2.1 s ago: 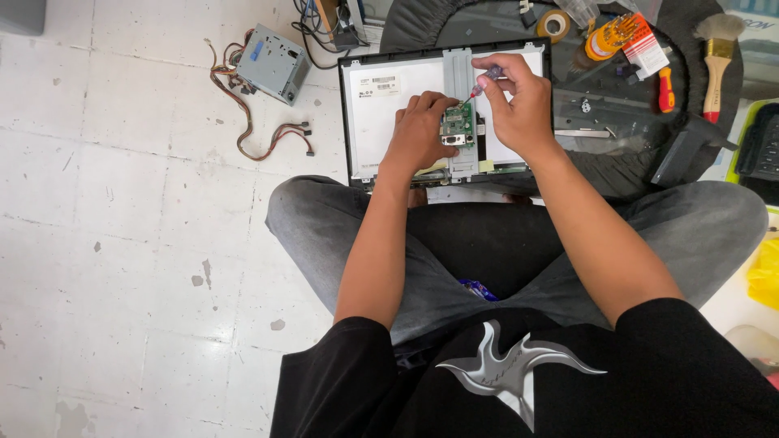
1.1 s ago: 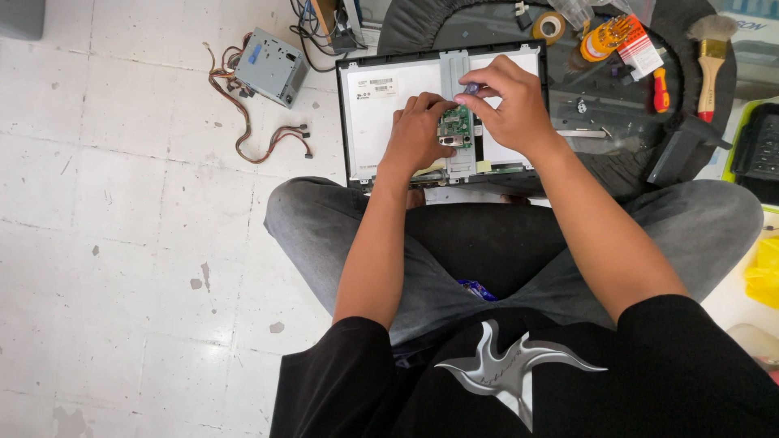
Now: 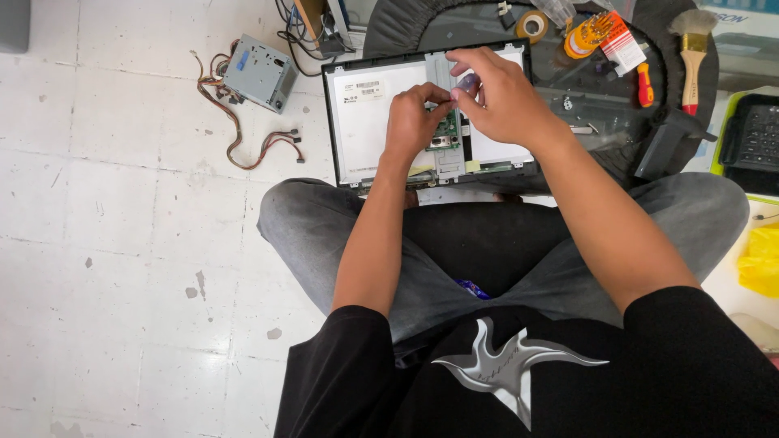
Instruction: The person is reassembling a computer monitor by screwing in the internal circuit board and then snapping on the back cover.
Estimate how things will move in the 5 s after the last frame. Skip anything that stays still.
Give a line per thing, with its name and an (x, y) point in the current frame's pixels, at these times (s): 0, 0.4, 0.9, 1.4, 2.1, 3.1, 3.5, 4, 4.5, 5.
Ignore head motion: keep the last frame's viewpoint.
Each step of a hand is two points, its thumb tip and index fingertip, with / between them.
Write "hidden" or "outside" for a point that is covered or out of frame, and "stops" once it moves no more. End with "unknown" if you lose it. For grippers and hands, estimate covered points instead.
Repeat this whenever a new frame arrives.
screwdriver with translucent purple handle: (466, 86) (460, 85) (451, 83) (458, 79) (459, 81) (455, 81) (449, 82) (456, 81) (477, 75) (466, 102)
left hand: (453, 103)/(448, 100) (444, 107)/(448, 87) (450, 101)/(441, 64) (447, 104)/(435, 99) (459, 94)/(438, 93) (456, 97)/(447, 87) (445, 105)/(449, 74) (461, 106)/(440, 87) (435, 125)/(426, 101) (430, 110)/(425, 95)
right hand: (459, 91)/(447, 59) (455, 91)/(444, 66) (448, 84)/(437, 65) (454, 79)/(455, 67) (448, 85)/(448, 77) (448, 87)/(444, 70) (462, 79)/(442, 67) (457, 82)/(447, 66) (483, 55)/(480, 39) (448, 104)/(448, 96)

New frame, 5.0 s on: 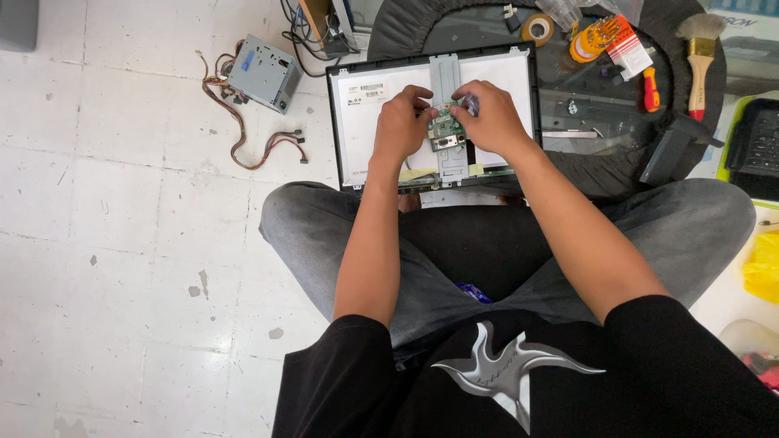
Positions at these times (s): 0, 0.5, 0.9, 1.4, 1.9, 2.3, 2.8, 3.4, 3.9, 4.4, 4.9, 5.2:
screwdriver with translucent purple handle: (471, 105) (452, 115) (450, 116) (459, 109) (492, 141) stops
left hand: (435, 112)/(430, 97) (431, 111)/(427, 95) (431, 112)/(427, 96) (440, 112)/(429, 96) (437, 153)/(437, 102) (431, 156)/(436, 103) stops
right hand: (453, 106)/(453, 99) (448, 121)/(446, 115) (443, 126)/(444, 111) (447, 111)/(451, 106) (485, 141)/(472, 129) (481, 150)/(469, 133) (476, 148)/(463, 134) stops

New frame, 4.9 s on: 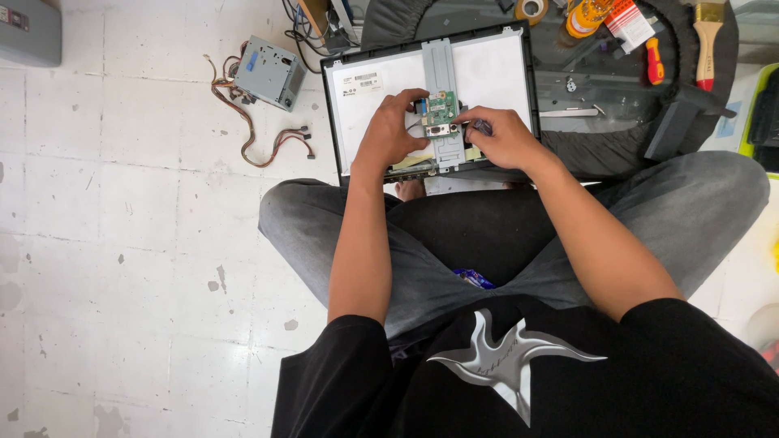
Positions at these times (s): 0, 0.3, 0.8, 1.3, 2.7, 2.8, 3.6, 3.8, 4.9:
screwdriver with translucent purple handle: (482, 127) (480, 126) (480, 126) (479, 127) (484, 117) (489, 109) (460, 87) stops
right hand: (472, 136)/(456, 123) (471, 135)/(455, 123) (470, 135)/(456, 123) (471, 135)/(456, 123) (469, 127)/(462, 109) (469, 116)/(468, 103) (446, 92)/(441, 91) (444, 91)/(438, 92) (450, 91)/(445, 92)

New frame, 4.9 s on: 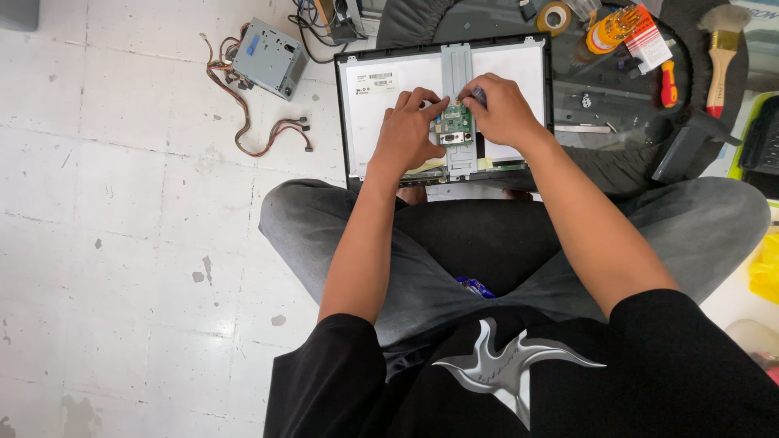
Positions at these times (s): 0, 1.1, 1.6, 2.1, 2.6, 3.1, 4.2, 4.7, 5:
screwdriver with translucent purple handle: (478, 96) (480, 95) (482, 93) (482, 95) (478, 90) (472, 90) (468, 93) (496, 59) (474, 70)
right hand: (468, 99)/(461, 98) (470, 96)/(464, 95) (472, 95)/(464, 92) (472, 97)/(465, 94) (462, 104)/(465, 87) (462, 105)/(460, 87) (459, 105)/(460, 84) (498, 63)/(478, 58) (471, 66)/(472, 53)

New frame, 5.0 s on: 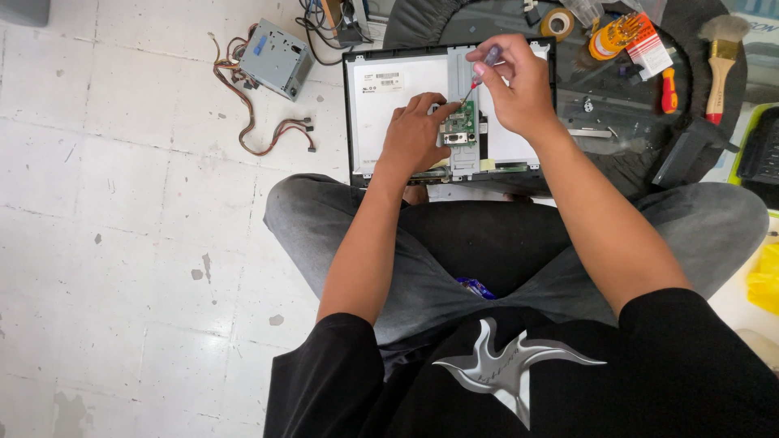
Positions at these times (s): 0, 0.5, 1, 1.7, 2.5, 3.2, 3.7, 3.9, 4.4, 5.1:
screwdriver with translucent purple handle: (482, 69) (479, 72) (474, 74) (467, 77) (476, 75) (489, 81) (488, 73) (489, 74) (477, 86) (481, 75)
left hand: (446, 152)/(457, 104) (447, 151)/(457, 103) (446, 151)/(457, 104) (447, 151)/(458, 104) (446, 151)/(457, 102) (467, 131)/(454, 78) (482, 92)/(481, 55) (477, 92)/(476, 51) (480, 98)/(479, 47) (473, 97)/(478, 54)
right hand: (479, 65)/(481, 53) (473, 72)/(473, 59) (466, 79)/(465, 66) (462, 83)/(455, 64) (457, 75)/(487, 71) (468, 76)/(503, 83) (477, 78)/(480, 52) (478, 74)/(482, 66) (473, 76)/(481, 74) (464, 80)/(483, 72)

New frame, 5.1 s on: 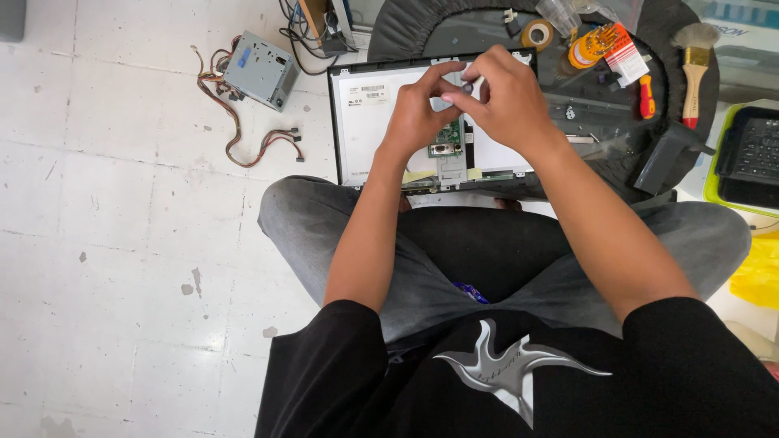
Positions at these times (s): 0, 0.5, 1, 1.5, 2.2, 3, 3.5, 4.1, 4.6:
screwdriver with translucent purple handle: (466, 89) (475, 93) (463, 92) (469, 92) (465, 96) (598, 156) (551, 159) (600, 139) (642, 115)
left hand: (459, 109)/(462, 68) (462, 111)/(466, 73) (463, 109)/(456, 72) (463, 112)/(459, 78) (450, 127)/(448, 94) (356, 117)/(321, 113) (347, 137)/(342, 145) (350, 137)/(350, 144) (373, 140)/(355, 145)
right hand: (449, 94)/(468, 85) (454, 100)/(465, 75) (456, 94)/(449, 76) (454, 97)/(452, 83) (459, 98)/(464, 88) (620, 118)/(608, 112) (538, 156)/(550, 146) (595, 140)/(608, 107) (681, 112)/(685, 106)

